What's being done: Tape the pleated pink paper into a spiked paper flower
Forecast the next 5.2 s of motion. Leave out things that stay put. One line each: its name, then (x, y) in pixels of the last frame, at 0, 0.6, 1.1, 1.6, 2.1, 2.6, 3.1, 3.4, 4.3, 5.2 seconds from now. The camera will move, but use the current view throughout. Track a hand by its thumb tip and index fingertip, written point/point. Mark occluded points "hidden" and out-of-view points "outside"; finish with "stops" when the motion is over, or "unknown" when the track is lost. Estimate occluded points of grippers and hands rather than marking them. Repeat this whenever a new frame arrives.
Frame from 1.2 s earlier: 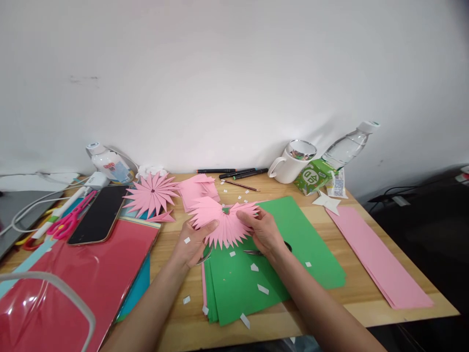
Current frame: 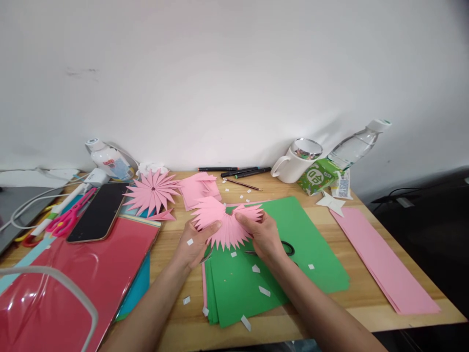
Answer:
pleated pink paper fan: (226, 224) (224, 222) (224, 222) (223, 218) (221, 214) (222, 213) (222, 211) (225, 211) (234, 223) (234, 225)
left hand: (227, 226)/(221, 212) (220, 219)/(216, 211) (220, 219)/(217, 211) (215, 214)/(214, 208) (214, 212)/(209, 205) (216, 214)/(211, 203) (218, 216)/(211, 204) (225, 224)/(217, 208) (224, 226)/(228, 215) (228, 231)/(226, 219)
right hand: (238, 215)/(242, 210) (239, 212)/(243, 206) (237, 215)/(242, 209) (240, 213)/(244, 204) (235, 218)/(243, 203) (233, 221)/(245, 203) (235, 217)/(242, 205) (234, 221)/(245, 202) (242, 218)/(244, 197) (236, 229)/(239, 200)

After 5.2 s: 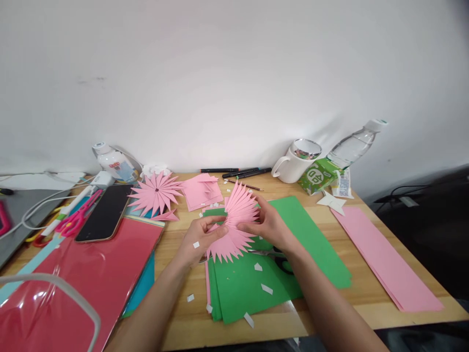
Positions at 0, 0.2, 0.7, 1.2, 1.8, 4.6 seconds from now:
pleated pink paper fan: (236, 224) (234, 225) (232, 230) (212, 209) (211, 206) (238, 205)
left hand: (230, 229)/(228, 218) (232, 228)/(228, 221) (235, 230)/(228, 238) (208, 209)/(208, 208) (203, 217)/(206, 218) (225, 225)/(220, 208)
right hand: (238, 227)/(240, 199) (236, 227)/(238, 205) (234, 231)/(237, 198) (244, 208)/(239, 201) (235, 219)/(231, 209) (240, 215)/(237, 216)

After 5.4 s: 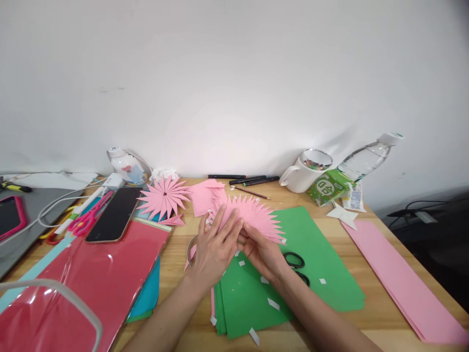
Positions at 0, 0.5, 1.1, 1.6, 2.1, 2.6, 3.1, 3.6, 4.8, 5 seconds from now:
pleated pink paper fan: (248, 217) (249, 218) (257, 212) (257, 213) (258, 212) (255, 213) (263, 210) (258, 211) (250, 216) (248, 215)
left hand: (235, 237)/(244, 221) (235, 237)/(244, 217) (221, 222)/(212, 209) (233, 232)/(225, 220) (234, 232)/(225, 217) (232, 234)/(232, 219) (226, 241)/(236, 245) (222, 241)/(236, 245) (229, 234)/(225, 209) (223, 231)/(208, 206)
right hand: (244, 224)/(236, 222) (242, 226)/(237, 221) (255, 218)/(255, 214) (254, 219)/(253, 215) (255, 218)/(253, 215) (250, 219)/(247, 213) (259, 213)/(261, 211) (253, 217)/(252, 211) (245, 223)/(240, 218) (247, 223)/(242, 218)

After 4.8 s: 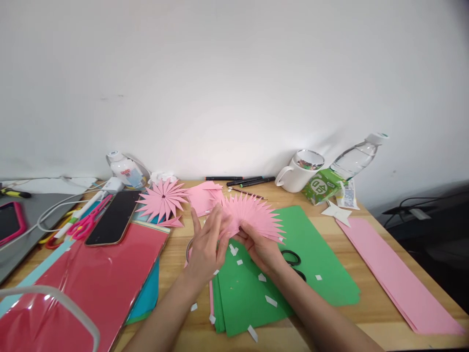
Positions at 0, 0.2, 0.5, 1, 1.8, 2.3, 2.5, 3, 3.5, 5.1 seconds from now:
pleated pink paper fan: (246, 215) (244, 215) (250, 211) (257, 208) (253, 211) (248, 212) (246, 213) (240, 227) (241, 223) (248, 210)
left hand: (226, 233)/(222, 209) (220, 230)/(204, 206) (233, 232)/(205, 201) (216, 232)/(215, 214) (213, 228)/(215, 209) (213, 227)/(212, 206) (209, 224)/(209, 204) (207, 225)/(212, 204) (220, 228)/(204, 201) (234, 238)/(241, 226)
right hand: (242, 222)/(237, 217) (243, 222)/(239, 218) (249, 219)/(246, 212) (255, 214)/(255, 212) (248, 218)/(247, 212) (243, 222)/(240, 219) (241, 225)/(238, 218) (229, 236)/(224, 223) (237, 230)/(235, 221) (253, 215)/(246, 221)

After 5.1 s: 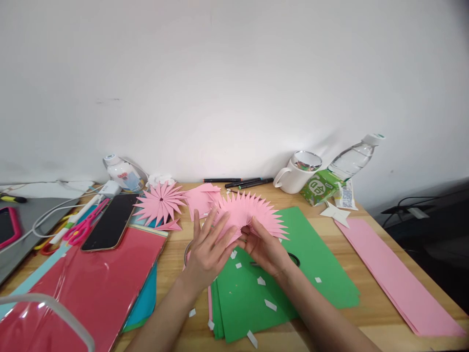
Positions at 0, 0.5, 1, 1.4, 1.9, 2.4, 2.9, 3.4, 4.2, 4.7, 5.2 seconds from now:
pleated pink paper fan: (245, 213) (245, 212) (248, 213) (243, 216) (235, 225) (238, 232) (238, 233) (231, 240) (236, 237) stops
black-handled scissors: (291, 261) (291, 261) (291, 261) (291, 261) (291, 261) (291, 261) (291, 261) (291, 261) (278, 271) (283, 279) (286, 282)
thin roll of white tape: (191, 253) (191, 253) (191, 253) (191, 253) (191, 253) (191, 253) (191, 253) (194, 261) (184, 222) (206, 206) (207, 214)
left hand: (232, 242)/(239, 230) (232, 241)/(239, 229) (233, 243)/(239, 231) (219, 226)/(209, 205) (226, 228)/(216, 213) (225, 237)/(222, 218) (224, 239)/(219, 218) (199, 240)/(199, 249) (189, 231)/(184, 235) (203, 215)/(206, 226) (208, 220)/(206, 204)
right hand: (251, 218)/(244, 224) (253, 216)/(245, 224) (250, 219)/(243, 222) (246, 218)/(239, 222) (242, 219)/(244, 223) (251, 228)/(251, 231) (257, 230)/(256, 243) (237, 264)/(226, 237) (277, 256)/(268, 258) (297, 272)/(282, 276) (301, 287)/(284, 279)

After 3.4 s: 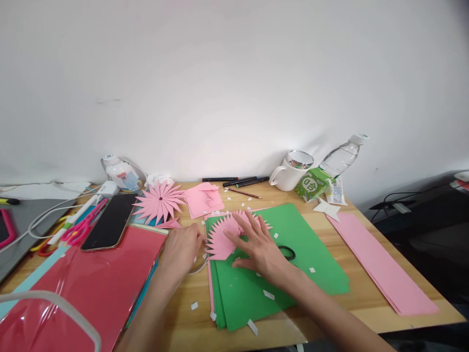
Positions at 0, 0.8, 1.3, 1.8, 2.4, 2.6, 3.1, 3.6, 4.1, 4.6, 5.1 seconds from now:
black-handled scissors: (285, 254) (275, 262) (280, 270) (283, 273) (268, 242) (256, 230) (250, 233) (251, 232) (254, 228) (268, 222) (257, 234)
thin roll of white tape: (196, 255) (187, 217) (209, 200) (209, 209) (218, 225) (220, 226) (225, 235) (227, 235) (228, 239) (222, 220) (218, 225)
left hand: (200, 237)/(200, 245) (190, 228)/(186, 231) (205, 210)/(208, 222) (209, 215)/(206, 201) (223, 227)/(218, 215) (224, 229)/(220, 215) (231, 235)/(231, 225) (233, 237)/(232, 224) (232, 242)/(237, 231) (227, 230)/(205, 194) (222, 226)/(191, 191)
right hand: (237, 259)/(226, 233) (275, 250)/(265, 252) (293, 264)/(279, 269) (297, 278)/(281, 271) (272, 242)/(256, 226) (260, 238)/(247, 219) (256, 239)/(243, 226) (259, 237)/(245, 225) (265, 227)/(251, 223) (269, 225)/(260, 209) (256, 245)/(251, 228)

